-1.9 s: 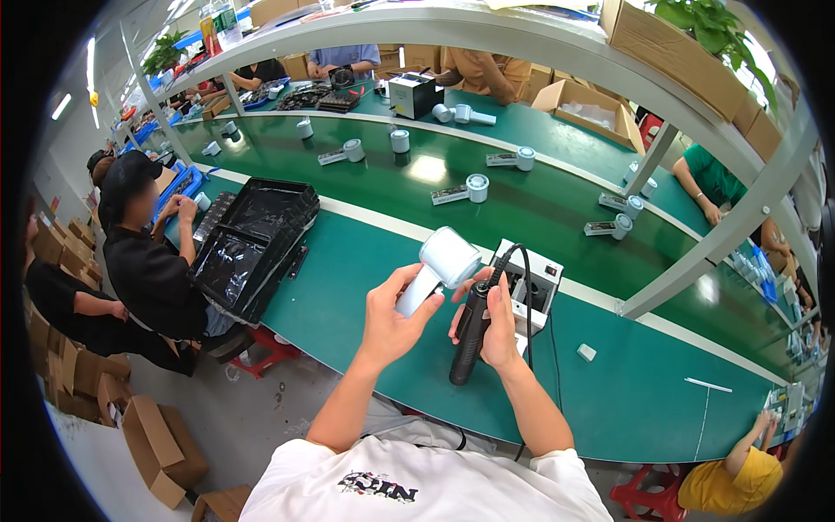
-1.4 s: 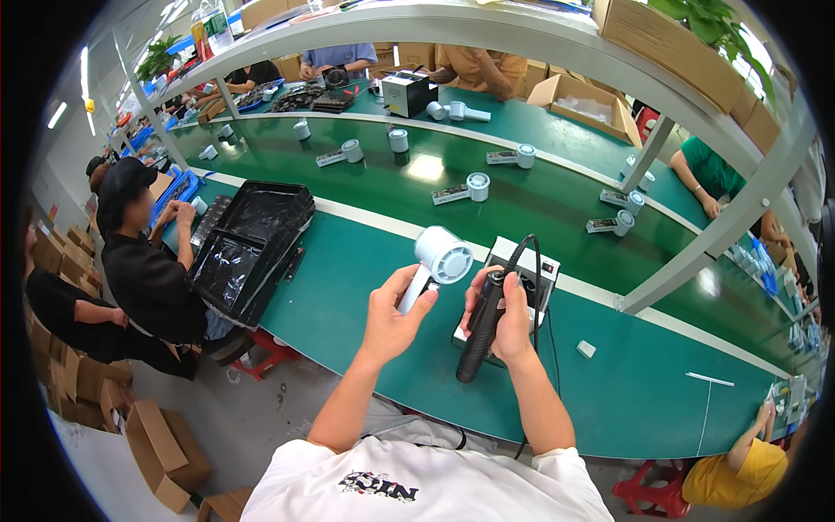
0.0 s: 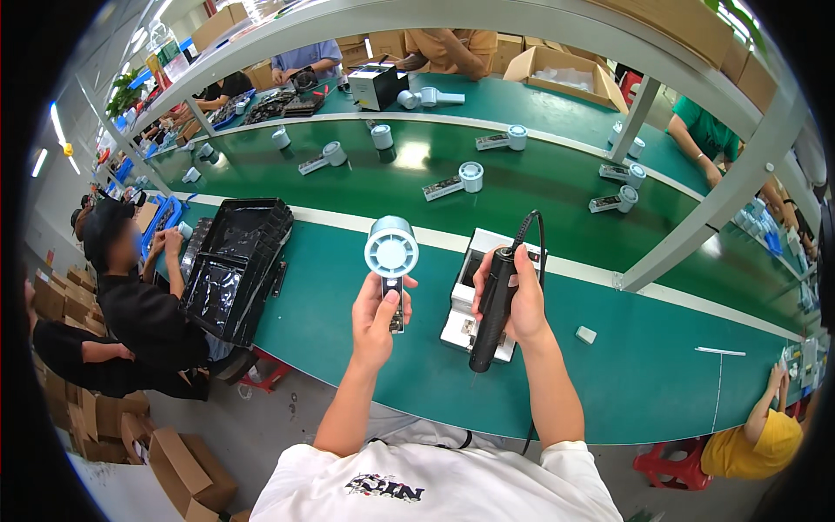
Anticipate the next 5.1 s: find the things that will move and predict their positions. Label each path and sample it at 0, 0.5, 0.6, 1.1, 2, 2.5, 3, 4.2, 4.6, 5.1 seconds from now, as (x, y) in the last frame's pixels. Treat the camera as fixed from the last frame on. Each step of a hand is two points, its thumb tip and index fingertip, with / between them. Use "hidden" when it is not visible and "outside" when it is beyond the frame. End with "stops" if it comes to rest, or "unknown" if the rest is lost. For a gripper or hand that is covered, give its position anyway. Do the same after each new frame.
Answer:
light blue handheld fan: (391, 264) (395, 268) (396, 269) (405, 247) (485, 154) (506, 182) stops
light blue handheld fan: (463, 180) (463, 180) (463, 180) (463, 180) (463, 180) (526, 187) (412, 314) (405, 395) (405, 384) (402, 383)
black corded electric screwdriver: (494, 309) (496, 310) (496, 310) (493, 311) (481, 314) (489, 310) (495, 310) (519, 318) stops
left hand: (394, 290)/(403, 276) (397, 291)/(404, 278) (397, 292)/(404, 278) (400, 272)/(405, 258) (462, 166)/(462, 157) (466, 199)/(470, 186) (393, 343)/(382, 322) (464, 407)/(449, 378) stops
right hand: (526, 243)/(486, 270) (527, 244)/(486, 270) (527, 244)/(486, 270) (520, 246)/(482, 272) (483, 263)/(464, 282) (497, 248)/(470, 272) (513, 244)/(481, 270) (560, 281)/(546, 264) (513, 309)/(521, 281) (511, 301)/(520, 285)

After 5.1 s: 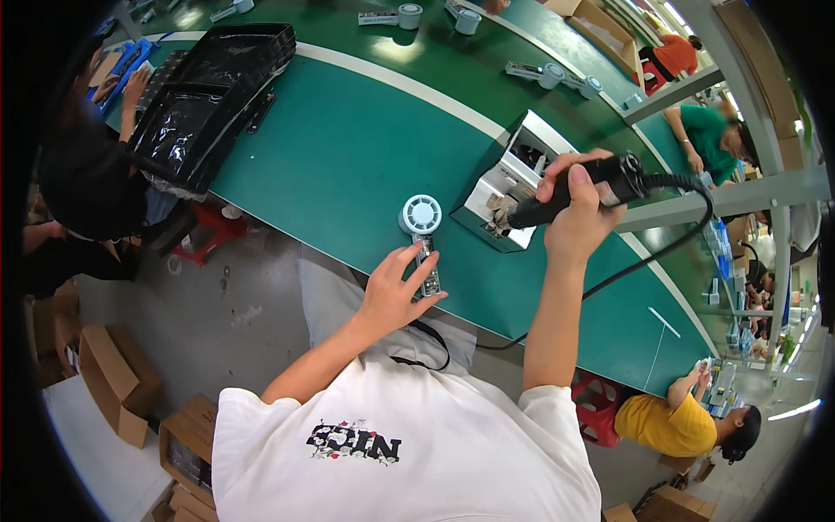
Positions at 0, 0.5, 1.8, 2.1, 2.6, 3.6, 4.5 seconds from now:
black corded electric screwdriver: (577, 191) (570, 225) (598, 247) (592, 242) (547, 212) (513, 211) (506, 215)
left hand: (442, 295)/(437, 255) (440, 294)/(435, 254) (437, 295)/(429, 239) (437, 296)/(431, 242) (440, 294)/(435, 251) stops
right hand: (573, 169)/(581, 158) (593, 196)/(599, 178) (666, 285)/(654, 207) (661, 277)/(646, 199) (620, 237)/(602, 161) (573, 222)/(554, 154) (567, 242)/(529, 162)

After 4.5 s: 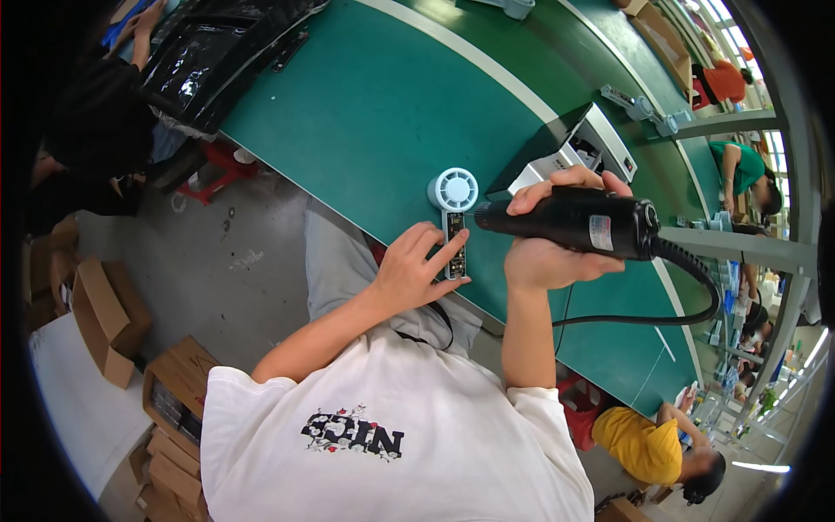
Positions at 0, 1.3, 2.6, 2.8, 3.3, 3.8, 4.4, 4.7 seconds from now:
light blue handheld fan: (454, 209) (456, 204) (463, 190) stops
black corded electric screwdriver: (568, 221) (646, 234) (646, 215) (631, 235) (591, 278) (584, 277) (568, 291) (664, 242)
left hand: (463, 276)/(466, 232) (467, 274)/(465, 227) (483, 256)/(476, 210) stops
right hand: (632, 273)/(599, 165) (718, 297)/(691, 182) (722, 268)/(692, 183) (702, 289)/(673, 197) (654, 344)/(639, 243) (645, 343)/(630, 241) (605, 362)/(609, 249) (727, 306)/(709, 208)

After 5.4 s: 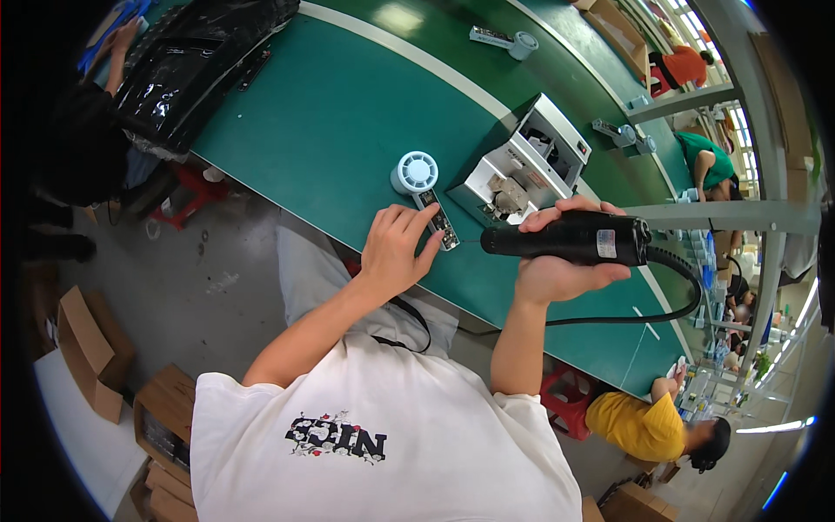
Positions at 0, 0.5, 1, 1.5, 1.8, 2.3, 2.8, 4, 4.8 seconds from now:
light blue handheld fan: (421, 188) (421, 189) (421, 189) (423, 188) (421, 188) (426, 189) (430, 191) (426, 190) (434, 58)
black corded electric screwdriver: (568, 239) (556, 240) (555, 239) (612, 184) (582, 198) (540, 169) (522, 165) (501, 171) (530, 322)
left hand: (437, 236)/(436, 208) (437, 236)/(435, 209) (435, 235)/(434, 208) (440, 242)/(447, 221) (440, 243)/(442, 213) (442, 243)/(443, 211) (444, 245)/(443, 215) (444, 246)/(444, 215) (405, 65)/(420, 40)
right hand: (635, 275)/(601, 199) (611, 274)/(578, 203) (615, 271)/(578, 197) (682, 213)/(640, 149) (661, 229)/(615, 161) (637, 200)/(577, 120) (613, 184)/(557, 116) (574, 203)/(529, 125) (562, 296)/(534, 287)

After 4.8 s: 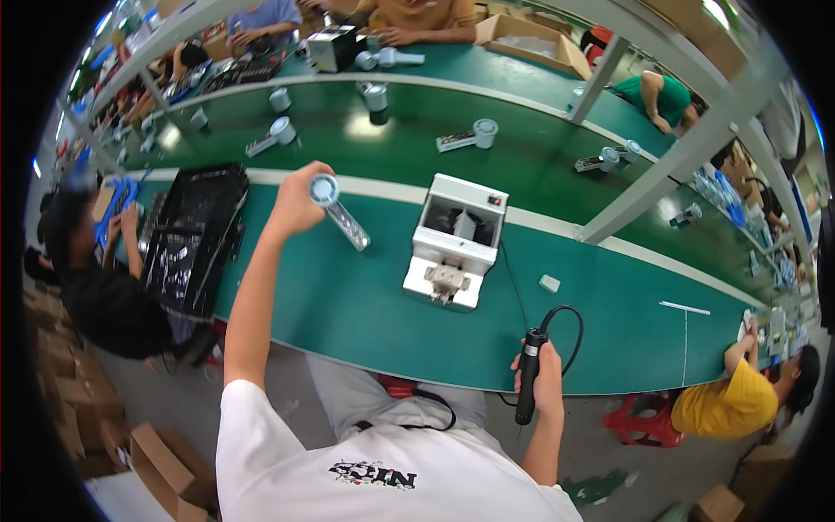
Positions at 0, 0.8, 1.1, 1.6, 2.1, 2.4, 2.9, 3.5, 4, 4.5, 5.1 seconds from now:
light blue handheld fan: (331, 202) (440, 125) stops
light blue handheld fan: (476, 134) (476, 134) (476, 139) (377, 307) (387, 321) (386, 328) (389, 337) stops
black corded electric screwdriver: (528, 376) (517, 368) (515, 372) (520, 366) (519, 371) (542, 354) (501, 235) (485, 296) (491, 324) stops
left hand: (332, 205)/(333, 179) (470, 142)/(469, 115) (466, 147)/(470, 117) (388, 323)/(353, 270) (388, 340)/(378, 268) (396, 345)/(390, 293) (400, 346)/(373, 313) stops
right hand: (550, 341)/(525, 342) (530, 335)/(512, 345) (528, 336)/(511, 346) (538, 328)/(516, 336) (540, 329)/(515, 335) (581, 322)/(545, 309) (565, 232)/(520, 179) (510, 309)/(513, 242) (515, 342)/(523, 280) (508, 346)/(524, 282) (500, 345)/(516, 287)

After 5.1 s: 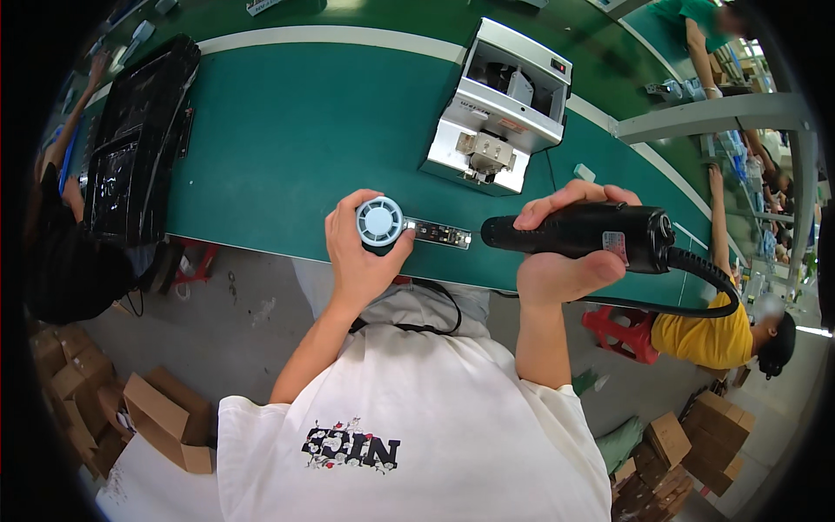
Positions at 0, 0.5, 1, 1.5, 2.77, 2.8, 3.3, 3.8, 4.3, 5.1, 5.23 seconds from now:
black corded electric screwdriver: (578, 235) (581, 231) (580, 234) (620, 188) (563, 200) (552, 197) (521, 166) (502, 157) (642, 118) (588, 203) (587, 200)
right hand: (621, 271)/(604, 180) (632, 271)/(611, 178) (623, 275)/(604, 178) (683, 200)/(645, 116) (533, 164)/(544, 141) (518, 160)/(530, 138) (459, 141)/(479, 129) (422, 150)/(448, 140) (612, 60)/(613, 64) (566, 160)/(580, 157) (568, 159)/(580, 154)

